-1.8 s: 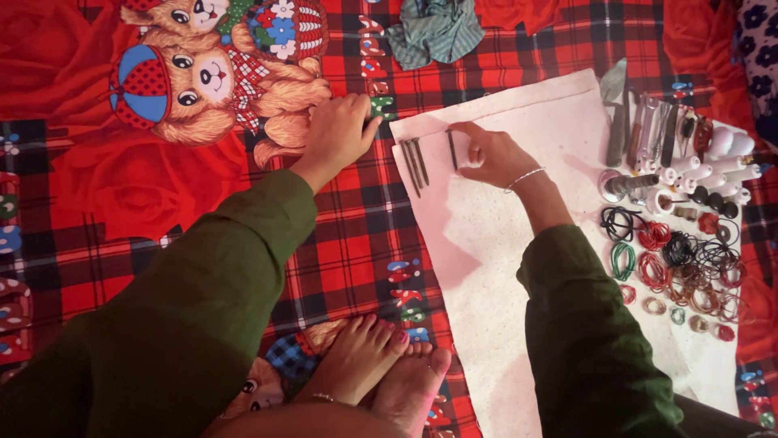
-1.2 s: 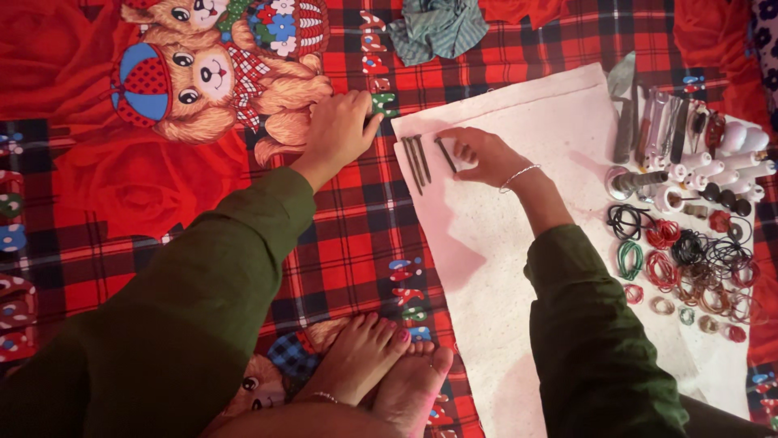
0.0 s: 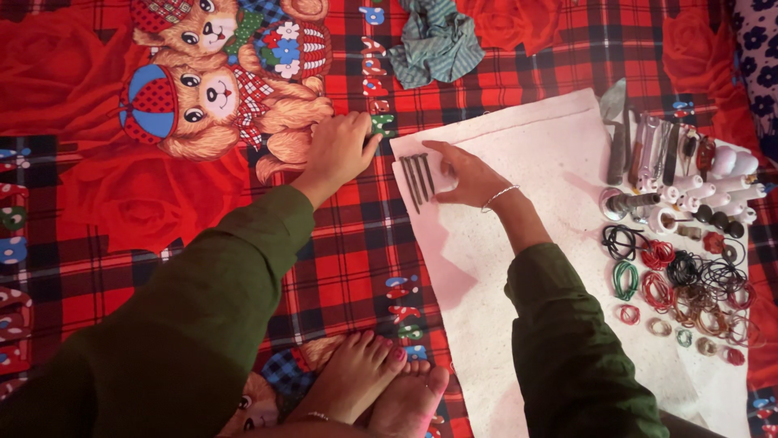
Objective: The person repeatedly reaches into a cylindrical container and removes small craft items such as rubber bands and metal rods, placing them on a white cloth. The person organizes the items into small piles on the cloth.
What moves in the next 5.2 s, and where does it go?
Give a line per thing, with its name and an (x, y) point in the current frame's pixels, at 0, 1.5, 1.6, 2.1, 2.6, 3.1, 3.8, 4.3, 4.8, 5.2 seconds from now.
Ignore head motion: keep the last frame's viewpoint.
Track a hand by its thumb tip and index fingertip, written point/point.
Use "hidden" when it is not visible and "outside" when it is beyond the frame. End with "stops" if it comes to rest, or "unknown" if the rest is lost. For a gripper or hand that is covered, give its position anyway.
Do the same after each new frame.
dark metal nail: (428, 174) (440, 153) stops
left hand: (379, 136)/(363, 135) (380, 137)/(365, 134) (380, 136)/(365, 130) (529, 193)/(540, 168) outside/(743, 350) (728, 425)/(756, 388) outside/(757, 414) outside/(740, 407) (672, 437)/(731, 398) (677, 433)/(736, 390)
right hand: (437, 204)/(425, 143) (441, 191)/(435, 147) (448, 190)/(447, 149) (503, 279)/(505, 252) outside outside outside outside outside outside

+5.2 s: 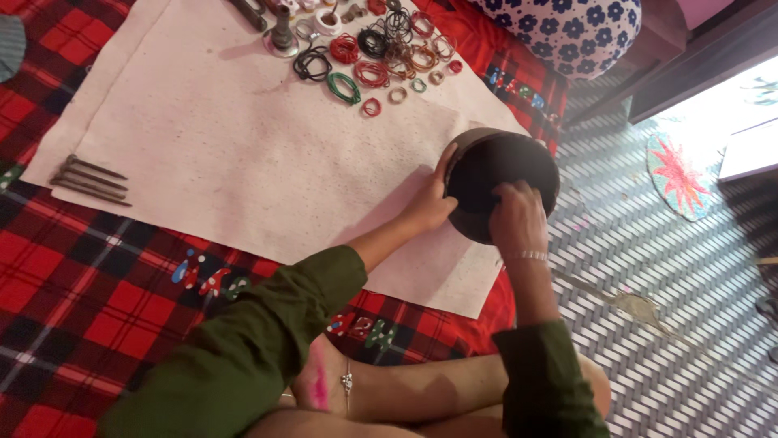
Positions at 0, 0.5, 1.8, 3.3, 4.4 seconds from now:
dark cylindrical container: (498, 183) (496, 182) (497, 181) (492, 152) (434, 223)
thin dark metal nail: hidden hidden hidden (522, 191) (164, 218)
left hand: (450, 202)/(451, 139) (448, 199)/(446, 139) (449, 200)/(447, 139) (473, 152)/(456, 123) (147, 227)/(169, 220)
right hand: (503, 205)/(495, 193) (485, 186)/(485, 185) (478, 176)/(484, 163) (551, 171)/(550, 169) (150, 271)/(100, 216)

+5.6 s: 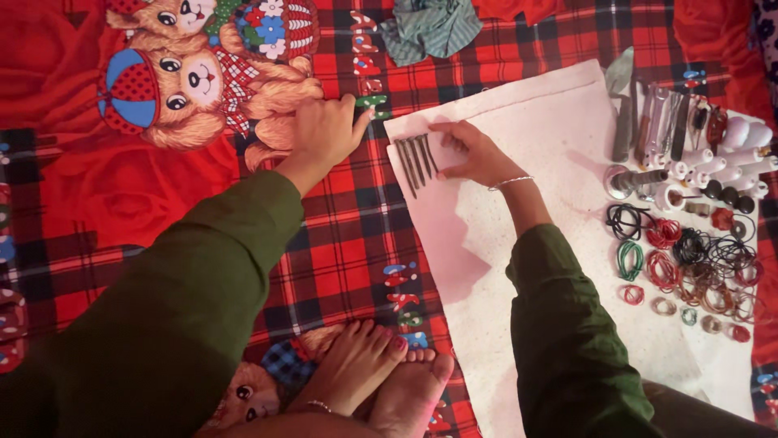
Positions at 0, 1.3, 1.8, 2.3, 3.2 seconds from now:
dark cylindrical container: (699, 416) (699, 416) (699, 416) (699, 416) outside
thin dark metal nail: (430, 153) (432, 155) (447, 144) (463, 133) (463, 133)
left hand: (373, 112)/(346, 115) (374, 116)/(350, 119) (515, 123)/(485, 131) outside/(752, 303) (682, 400)/(739, 366)
right hand: (440, 179)/(432, 130) (443, 183)/(432, 137) (508, 237)/(508, 220) outside outside

